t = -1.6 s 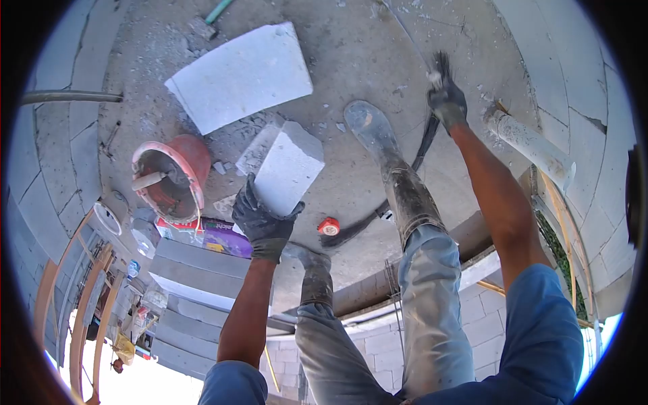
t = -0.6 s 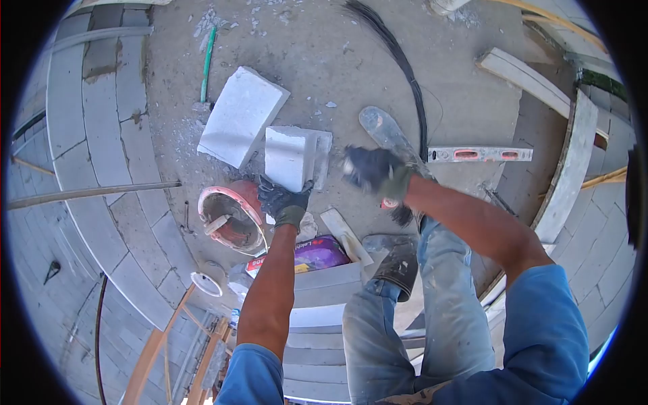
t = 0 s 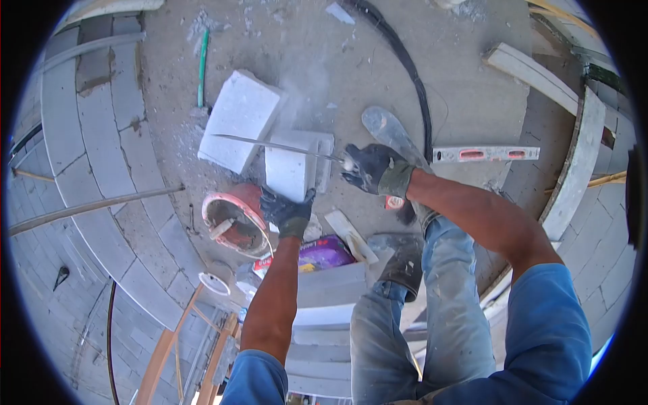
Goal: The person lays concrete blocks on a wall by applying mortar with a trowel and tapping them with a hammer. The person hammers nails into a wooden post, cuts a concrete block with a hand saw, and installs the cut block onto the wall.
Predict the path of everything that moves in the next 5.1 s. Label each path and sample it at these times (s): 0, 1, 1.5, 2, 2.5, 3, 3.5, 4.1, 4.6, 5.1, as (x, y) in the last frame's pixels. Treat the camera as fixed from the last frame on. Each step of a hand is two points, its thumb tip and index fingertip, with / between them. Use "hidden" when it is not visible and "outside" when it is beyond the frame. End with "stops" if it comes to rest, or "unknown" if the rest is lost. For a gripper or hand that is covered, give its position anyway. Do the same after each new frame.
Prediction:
small cut white concrete block: (291, 166) (277, 182) (274, 181) (276, 182) (277, 180) (276, 180) (279, 176) (285, 169) (301, 182) (310, 182)
long-bladed hand saw: (286, 148) (284, 143) (276, 136) (335, 128) (287, 138) (289, 135) (292, 132) (291, 115) (319, 115) (285, 143)
left hand: (314, 193)/(262, 187) (297, 196)/(255, 188) (291, 198)/(259, 185) (297, 199)/(260, 186) (295, 198)/(260, 186) (293, 198)/(260, 185) (298, 196)/(257, 186) (305, 192)/(260, 182) (289, 202)/(270, 185) (327, 214)/(315, 207)
right hand: (348, 178)/(350, 157) (334, 171)/(339, 163) (322, 171)/(325, 161) (353, 164)/(358, 159) (332, 167)/(341, 164) (342, 162)/(351, 159) (340, 160)/(350, 157) (341, 161)/(347, 148) (380, 157)/(383, 144) (328, 178)/(323, 166)

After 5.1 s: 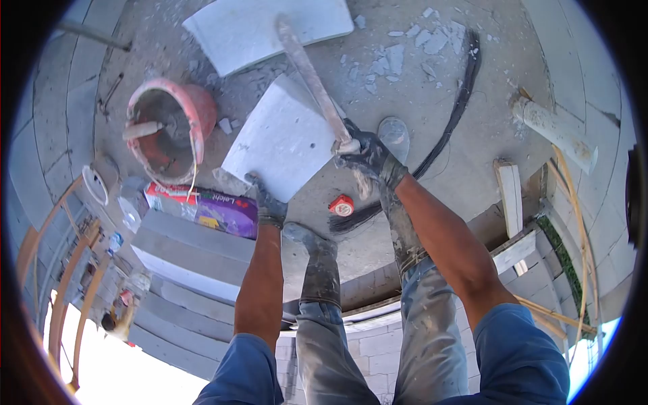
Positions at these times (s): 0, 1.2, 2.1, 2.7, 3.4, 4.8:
small cut white concrete block: (281, 139) (271, 163) (274, 163) (276, 164) (279, 167) (283, 169)
long-bladed hand saw: (318, 89) (261, 174) (307, 154) (299, 96) (283, 105) (307, 110)
left hand: (276, 184)/(270, 169) (221, 183)/(242, 178) (226, 181)/(246, 174) (232, 192)/(255, 182) (231, 190)/(254, 184) (239, 199)/(261, 188)
right hand: (340, 165)/(335, 146) (356, 219)/(361, 208) (348, 194)/(352, 184) (364, 167)/(368, 166) (350, 156)/(355, 153) (358, 140)/(360, 139)

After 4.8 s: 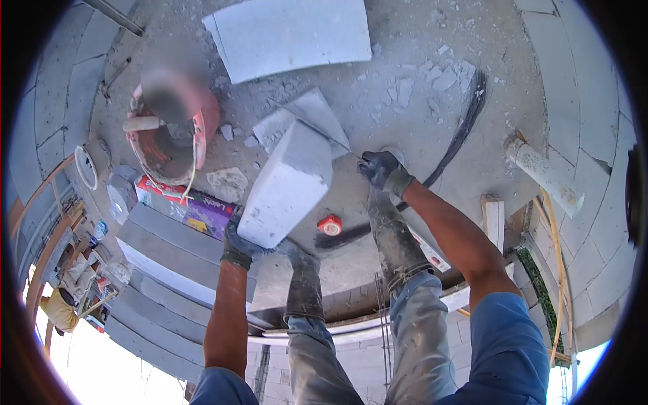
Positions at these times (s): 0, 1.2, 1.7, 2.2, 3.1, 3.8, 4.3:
small cut white concrete block: (287, 185) (281, 189) (268, 286) (128, 350) (113, 254) (102, 268) (95, 257)
long-bladed hand saw: (324, 135) (327, 151) (418, 115) (339, 92) hidden hidden hidden
pink mortar bucket: (172, 127) (172, 127) (172, 127) (172, 127) (149, 134) (132, 128) (102, 111)
wooden-handled trowel: (154, 124) (154, 124) (154, 124) (154, 124) (154, 124) (144, 134) (119, 111)
left hand: (240, 209)/(262, 201) (237, 206)/(255, 200) (226, 317)/(255, 297) (139, 387)/(143, 364) (117, 291)/(120, 270) (104, 290)/(100, 280) (89, 279)/(100, 271)
right hand: (363, 167)/(365, 166) (370, 172)/(371, 171) (467, 164)/(481, 147) (244, 157)/(252, 154) (149, 149)/(159, 151) (134, 129)/(139, 122) (87, 90)/(86, 78)

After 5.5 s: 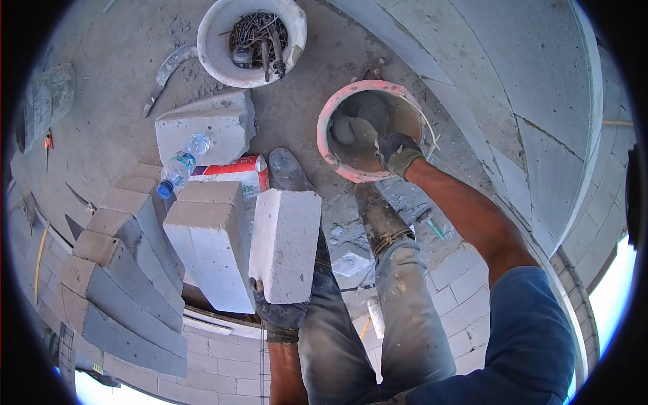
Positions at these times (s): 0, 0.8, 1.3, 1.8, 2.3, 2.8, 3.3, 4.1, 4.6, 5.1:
small cut white concrete block: (287, 245) (298, 252) (290, 261) (279, 261) stops
wooden-handled trowel: (369, 137) (397, 176) hidden hidden hidden hidden hidden hidden hidden hidden
left hand: (301, 285)/(285, 268) (285, 292)/(290, 268) (264, 293)/(290, 268) (255, 297)/(280, 272) (251, 294)/(276, 270) (254, 293)/(278, 270) (254, 292)/(280, 267) (249, 288)/(277, 265) stops
right hand: (380, 149)/(384, 145) (423, 207)/(422, 185) unknown

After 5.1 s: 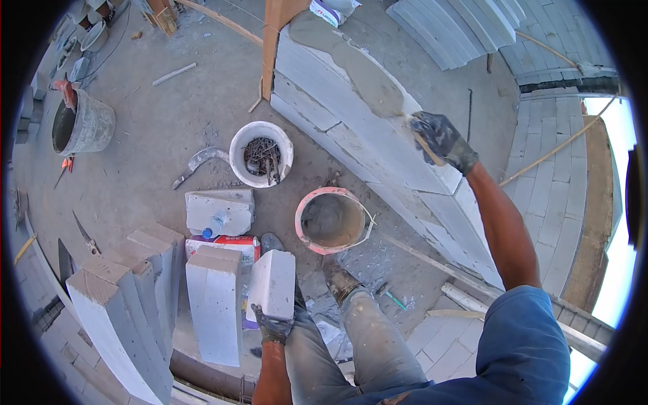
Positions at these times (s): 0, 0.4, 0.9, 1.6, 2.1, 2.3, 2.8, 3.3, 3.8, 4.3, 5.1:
small cut white concrete block: (272, 286) (278, 286) (281, 286) (282, 283) (278, 285) (276, 287) (275, 287) (277, 286) (281, 291) (283, 295) (289, 291)
wooden-handled trowel: (393, 107) (424, 198) (327, 225) (372, 226) (415, 97) (421, 104) (408, 94) (427, 140) (339, 219) (331, 227) (346, 247)
left hand: (251, 306)/(269, 297) (258, 305)/(273, 297) (262, 306)/(273, 300) (263, 302)/(276, 296) (259, 306)/(275, 299) (256, 308)/(273, 300) (255, 308)/(272, 299) (259, 307)/(273, 299) (286, 318)/(280, 307) (299, 322)/(288, 309) (284, 316)/(286, 305)
right hand: (415, 125)/(417, 135) (444, 225)/(440, 224) (337, 225)/(337, 225) (395, 252)/(393, 242) (430, 136)/(438, 122) (432, 148)/(442, 137) (432, 107)/(430, 119) (449, 169)/(440, 174) (346, 228)/(347, 226) (344, 225)/(345, 224) (363, 261)/(363, 249)

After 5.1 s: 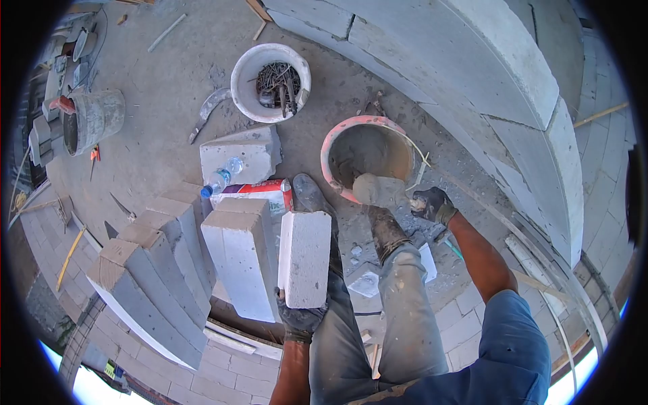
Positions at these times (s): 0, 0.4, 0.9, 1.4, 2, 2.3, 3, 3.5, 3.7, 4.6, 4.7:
small cut white concrete block: (305, 259) (296, 262) (261, 262) (250, 259) (265, 274) (266, 309) hidden hidden hidden hidden hidden
wooden-handled trowel: (391, 193) (414, 173) hidden hidden (413, 197) (380, 204) hidden hidden hidden hidden hidden
left hand: (295, 293)/(301, 276) (267, 295)/(296, 275) (245, 294)/(270, 272) (237, 294)/(256, 273) (244, 306)/(265, 284) (240, 355)/(265, 327) outside outside outside outside unknown
right hand: (413, 214)/(414, 196) (458, 244)/(464, 211) unknown

